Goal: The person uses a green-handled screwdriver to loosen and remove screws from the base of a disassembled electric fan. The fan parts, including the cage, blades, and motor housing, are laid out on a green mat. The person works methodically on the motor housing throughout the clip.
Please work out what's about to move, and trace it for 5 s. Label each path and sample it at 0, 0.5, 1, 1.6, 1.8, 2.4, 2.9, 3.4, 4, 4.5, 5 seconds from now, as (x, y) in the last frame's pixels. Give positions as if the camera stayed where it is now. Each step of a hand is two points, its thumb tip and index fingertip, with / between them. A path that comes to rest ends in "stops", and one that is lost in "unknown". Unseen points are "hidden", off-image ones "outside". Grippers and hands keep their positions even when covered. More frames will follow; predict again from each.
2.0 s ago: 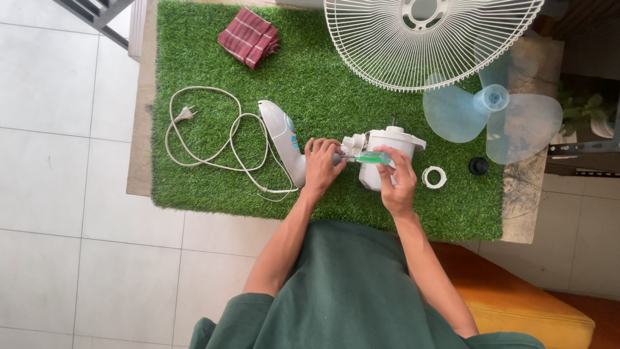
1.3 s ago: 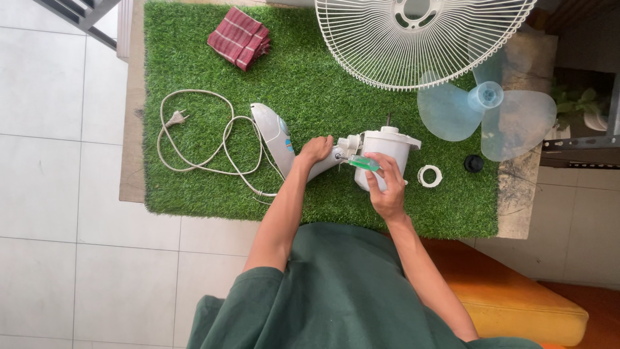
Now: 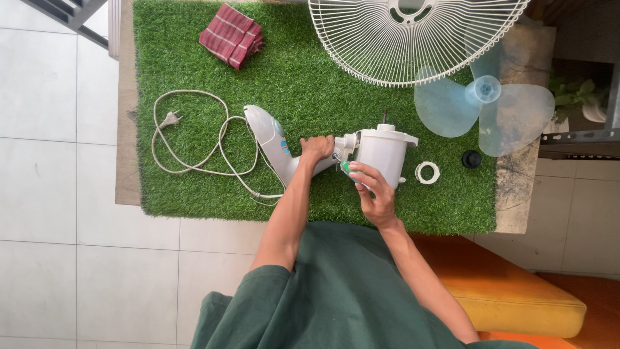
left hand: (329, 138)/(326, 147) (330, 137)/(325, 148) (327, 153)/(333, 139) (337, 161)/(340, 149) (335, 160)/(338, 146) (337, 160)/(338, 148) (335, 161)/(341, 148) (337, 161)/(338, 153) stops
right hand: (354, 182)/(352, 174) (346, 186)/(352, 176) (353, 179)/(363, 168) (354, 177)/(350, 169) (345, 179)/(351, 170) (356, 178)/(367, 167) (363, 174)/(360, 165) (351, 178)/(364, 165) (357, 180)/(364, 168) (352, 182)/(365, 166) (366, 173)/(365, 160)

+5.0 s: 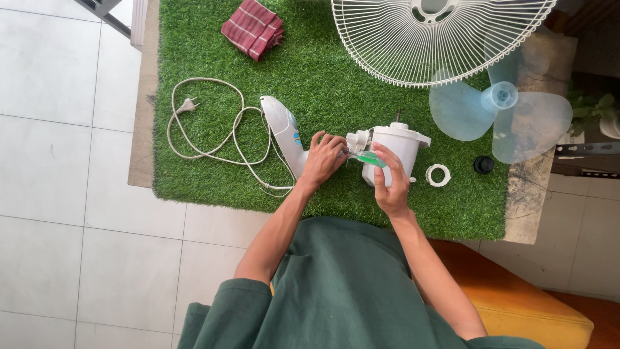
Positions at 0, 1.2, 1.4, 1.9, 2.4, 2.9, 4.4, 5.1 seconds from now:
right hand: (377, 166)/(377, 153) (363, 168)/(372, 159) (365, 169)/(378, 152) (363, 168)/(376, 154) (359, 174)/(374, 159) (361, 170)/(372, 157) (357, 176)/(368, 161) (362, 172)/(371, 165)

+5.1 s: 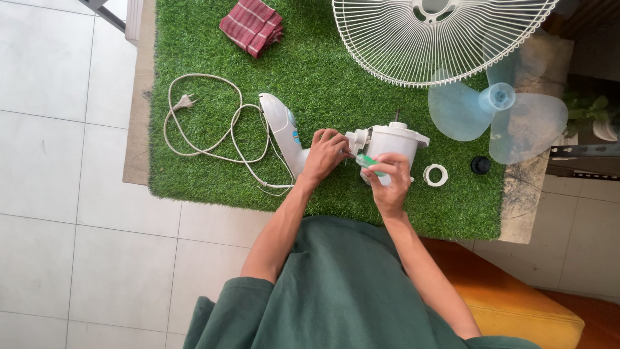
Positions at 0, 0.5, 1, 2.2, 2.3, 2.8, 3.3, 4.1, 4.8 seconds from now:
green-handled screwdriver: (365, 162) (372, 154) (363, 153) (366, 156) (364, 154) (370, 153) (382, 154) (372, 151) (369, 160)
left hand: (349, 157)/(346, 150) (354, 156)/(355, 150) (351, 156)/(349, 146) (346, 155)/(343, 145) (344, 155)/(341, 146) (340, 150)/(338, 143) (342, 150)/(337, 139) (335, 132)/(329, 141) (340, 130)/(334, 145)
right hand: (362, 171)/(372, 164) (378, 159)/(384, 132) (367, 163)/(375, 151) (369, 164)/(380, 154) (369, 163)/(380, 153) (373, 162)/(385, 154) (392, 163)/(404, 154) (380, 160)/(391, 153) (371, 175)/(386, 167)

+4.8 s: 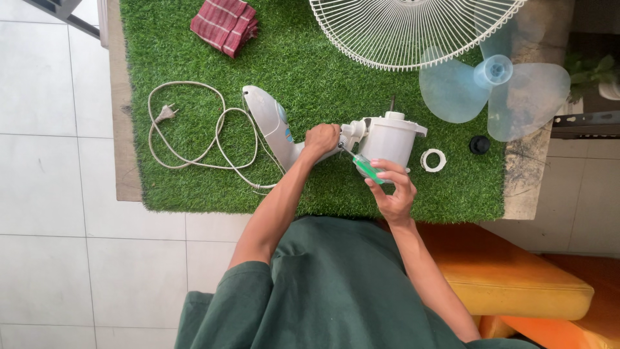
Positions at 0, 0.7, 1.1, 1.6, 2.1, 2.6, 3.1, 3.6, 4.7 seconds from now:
green-handled screwdriver: (363, 166) (379, 190) (375, 193) (373, 195) (376, 193) (375, 189) (374, 195) (377, 197) (355, 203)
left hand: (335, 125)/(330, 139) (347, 138)/(339, 143) (350, 128)/(341, 136) (349, 130)/(342, 138) (346, 129)/(339, 140) (345, 131)/(336, 138) (352, 132)/(344, 135) (354, 132)/(346, 136) (351, 144)/(346, 142)
right hand: (367, 181)/(381, 172) (397, 211)/(391, 197) (393, 207)/(372, 202) (379, 215)/(377, 202) (383, 208)/(379, 198) (392, 201)/(372, 197) (376, 214)/(382, 197) (389, 205)/(373, 206) (352, 216)/(362, 205)

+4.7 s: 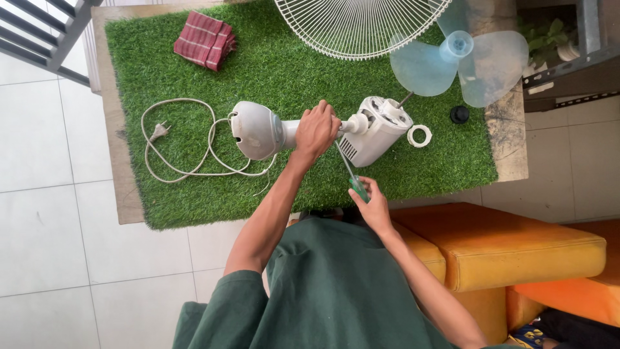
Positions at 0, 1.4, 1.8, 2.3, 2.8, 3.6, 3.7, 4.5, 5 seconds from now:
right hand: (351, 191)/(360, 179) (354, 186)/(364, 184) (357, 188)/(344, 189) (363, 185)/(344, 181) (344, 189)/(344, 180) (364, 180)/(350, 177) (365, 180)/(353, 177) (354, 183)/(354, 171) (369, 174)/(351, 167)

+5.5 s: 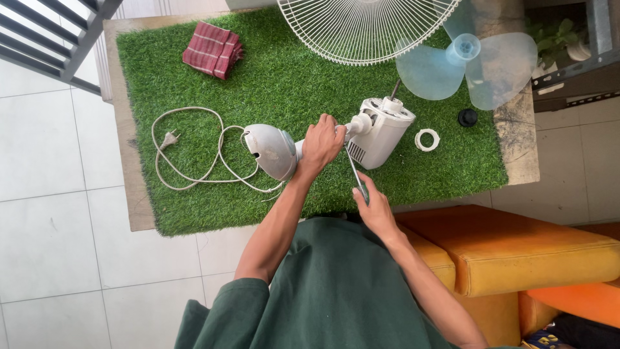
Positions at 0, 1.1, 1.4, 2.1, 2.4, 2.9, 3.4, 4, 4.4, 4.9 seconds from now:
green-handled screwdriver: (359, 181) (361, 190) (360, 183) (363, 187) (357, 171) (352, 169) (346, 171) (346, 169) (346, 169) (358, 183)
white fan body with motor housing and base: (325, 139) (322, 140) (323, 140) (322, 142) (322, 144) (320, 144) (319, 145) (316, 149) stops
left hand: (341, 127)/(335, 128) (340, 128)/(332, 128) (341, 129)/(333, 130) (339, 130)/(333, 131) (339, 130)/(330, 130) (338, 132)/(329, 131) (334, 128)/(327, 130) (327, 128)/(322, 133) stops
right hand: (354, 190)/(357, 171) (352, 175)/(346, 169) (353, 173)/(351, 166) (351, 162)/(348, 172) (346, 141)/(344, 154) (344, 145)/(341, 158) (341, 147)/(338, 154) (340, 146)/(337, 156) (341, 145)/(339, 153) (346, 160)/(345, 171)

